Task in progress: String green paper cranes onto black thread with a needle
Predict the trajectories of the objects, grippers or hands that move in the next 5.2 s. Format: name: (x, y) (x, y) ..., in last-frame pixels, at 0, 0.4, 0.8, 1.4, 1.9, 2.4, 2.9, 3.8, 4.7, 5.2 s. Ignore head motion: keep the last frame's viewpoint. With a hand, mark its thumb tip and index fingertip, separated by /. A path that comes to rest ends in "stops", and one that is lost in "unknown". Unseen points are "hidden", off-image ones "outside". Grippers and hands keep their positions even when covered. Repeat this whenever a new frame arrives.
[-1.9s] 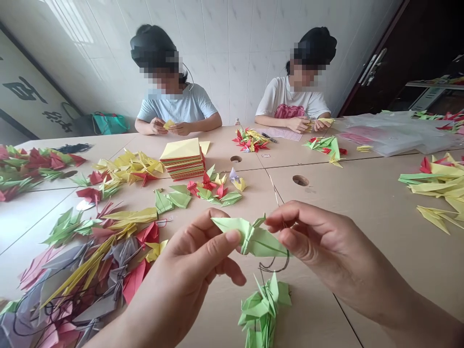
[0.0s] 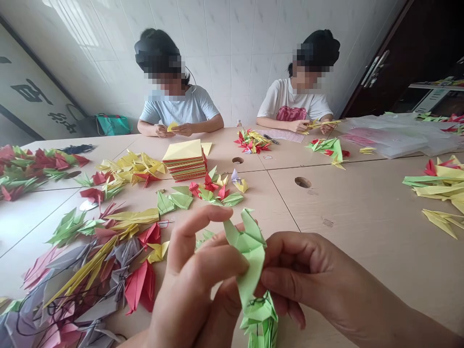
green paper crane: (248, 253) (260, 259) (254, 239) (278, 274) (274, 267) (269, 267) (266, 266) (267, 270) (270, 277) (271, 278)
thin metal needle: (252, 223) (238, 226) (240, 224) (274, 238) (277, 236) (270, 245) (269, 250) hidden hidden hidden
green crane garland on black thread: (260, 321) (265, 322) (264, 315) (265, 325) (264, 323) (262, 324) (261, 326) (258, 331) (256, 335) (256, 335)
left hand: (240, 267)/(256, 272) (258, 275)/(266, 272) (255, 250)/(264, 256) (275, 267)/(279, 273) (261, 256)/(266, 262) (258, 247)/(266, 243) (252, 244)/(258, 243) (251, 249)/(256, 253) (271, 262)/(254, 264) (272, 264)/(254, 268)
right hand: (256, 275)/(254, 275) (263, 261)/(268, 248) (270, 243)/(274, 245) (269, 227)/(274, 242) (276, 216)/(278, 235) (271, 227)/(278, 237) (273, 231)/(287, 243) (276, 234)/(287, 247) (274, 233)/(285, 246) (270, 231)/(281, 245)

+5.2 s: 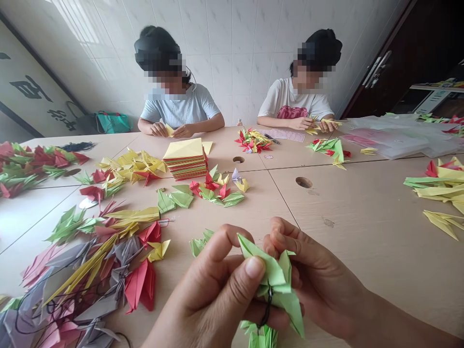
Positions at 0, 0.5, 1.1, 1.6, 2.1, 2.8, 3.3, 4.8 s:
green paper crane: (276, 277) (274, 278) (270, 269) (272, 277) (271, 284) (270, 291) (270, 283) (283, 296)
green paper crane: (207, 235) (207, 235) (207, 235) (207, 235) (207, 235) (219, 250) (271, 243) hidden
thin metal needle: hidden (279, 239) (324, 189) (333, 183) (338, 191) (270, 227) hidden (274, 223)
green crane garland on black thread: (260, 335) (259, 334) (261, 316) (265, 345) outside outside (248, 332) (249, 331)
left hand: (276, 264)/(258, 267) (267, 263)/(261, 271) (262, 248)/(264, 254) (263, 251)/(263, 264) unknown
right hand: (273, 231)/(284, 244) (284, 208)/(293, 221) (324, 167)/(332, 176) (340, 160)/(350, 168) (333, 180)/(334, 192) (268, 232)/(253, 200) (260, 243)/(245, 228) (267, 256)/(275, 271)

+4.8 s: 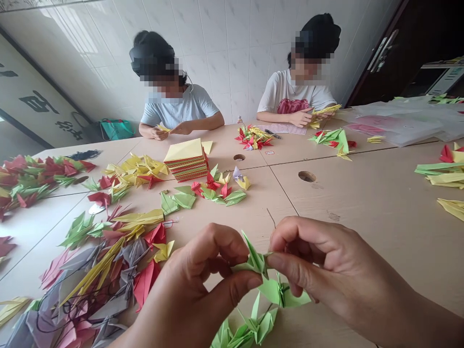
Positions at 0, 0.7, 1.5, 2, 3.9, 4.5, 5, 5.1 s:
green paper crane: (282, 294) (282, 289) (271, 293) (263, 299) hidden hidden hidden hidden
green paper crane: (253, 259) (252, 272) (242, 240) (246, 228) (279, 258) (277, 260) (287, 266) (285, 267)
thin metal needle: (272, 220) (271, 221) (282, 217) (251, 257) (249, 232) (256, 234) (258, 241) (265, 237)
green crane garland on black thread: (248, 329) (252, 328) (244, 326) (247, 328) (262, 318) (260, 322) (271, 317) (269, 322)
left hand: (255, 273)/(247, 268) (257, 280)/(275, 302) (236, 253)/(256, 231) (228, 250)/(255, 226) (260, 296)/(280, 269) (253, 294)/(286, 273) (259, 298)/(295, 282) (261, 301)/(298, 286)
right hand: (265, 254)/(274, 268) (262, 259)/(271, 271) (284, 237)/(266, 203) (256, 270)/(264, 294) (265, 279)/(264, 233) (265, 229)/(264, 243) (261, 231)/(260, 225) (266, 222)/(265, 217)

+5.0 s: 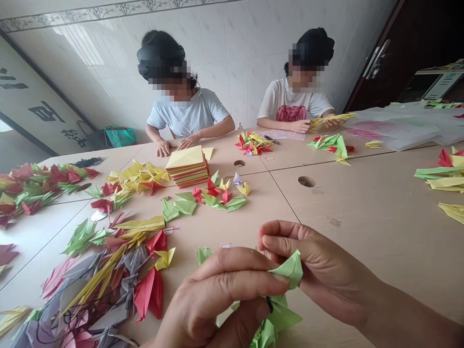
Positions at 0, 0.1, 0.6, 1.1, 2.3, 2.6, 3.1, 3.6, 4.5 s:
green paper crane: (286, 273) (285, 274) (277, 283) (290, 294) (270, 293) (266, 298) (266, 298) (265, 329) (290, 291)
thin metal needle: (258, 247) (266, 244) (288, 205) (310, 192) (294, 245) (297, 245) (302, 240) (305, 245) (303, 248)
green crane garland on black thread: (271, 325) (270, 330) (267, 330) (275, 332) (263, 327) (263, 326) (268, 327) (262, 337) (276, 317)
left hand: (260, 305)/(293, 289) (262, 309)/(296, 293) (269, 305)/(294, 280) (274, 319)/(306, 309) (276, 293)/(279, 303) (263, 288)/(271, 294) (264, 300)/(259, 312) (248, 276)/(248, 296) (274, 290)/(262, 276)
right hand: (261, 238)/(260, 232) (266, 229)/(265, 224) (290, 193)/(296, 188) (313, 172)/(318, 170) (300, 218)/(302, 228) (301, 214)/(303, 223) (308, 211)/(306, 214) (305, 211)/(300, 220) (306, 237)/(300, 252)

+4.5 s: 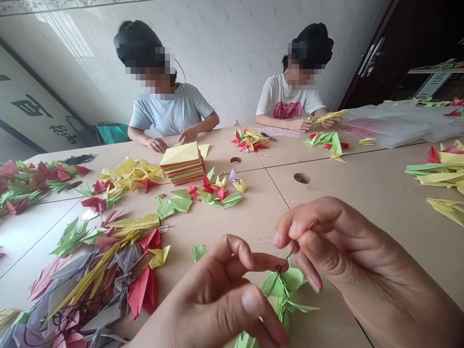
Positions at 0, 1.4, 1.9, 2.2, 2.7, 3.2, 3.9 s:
green paper crane: (284, 287) (267, 305) (262, 303) (274, 300) (293, 294) hidden hidden
green paper crane: (199, 252) (199, 252) (199, 252) (208, 256) (216, 260) (255, 282) (258, 286)
thin metal needle: (297, 244) (323, 232) (344, 222) (330, 203) (313, 179) (260, 214) (263, 223)
green crane garland on black thread: (270, 314) (271, 331) (266, 328) (264, 323) (260, 316) (252, 329) (254, 330)
right hand: (300, 233)/(294, 248) (310, 240)/(298, 239) (363, 194)/(338, 200) unknown

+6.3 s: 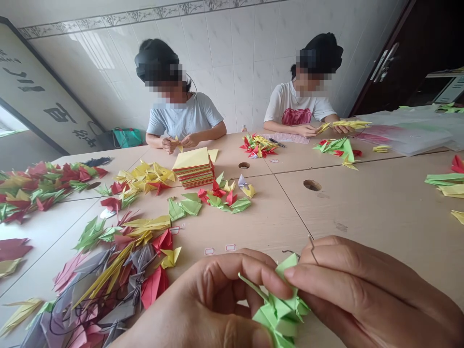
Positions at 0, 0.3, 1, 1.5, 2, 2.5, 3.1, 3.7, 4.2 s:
green paper crane: (276, 304) (270, 304) (211, 250) (230, 256) (266, 286) (262, 282) (265, 287) (276, 302) (277, 296)
thin metal needle: hidden (310, 241) (272, 269) (255, 276) (244, 259) (234, 244) (248, 250) (262, 256) (292, 262)
green crane garland on black thread: hidden (294, 307) (274, 334) (275, 330) (282, 324) (273, 333) (292, 310) (304, 309) (305, 311)
left hand: outside/(282, 295) (266, 347)/(277, 291) (210, 262)/(227, 221) (225, 280)/(240, 228) (276, 317)/(270, 251) (264, 314)/(273, 253) (264, 314)/(276, 255) (294, 328)/(291, 277) (291, 321)/(295, 282)

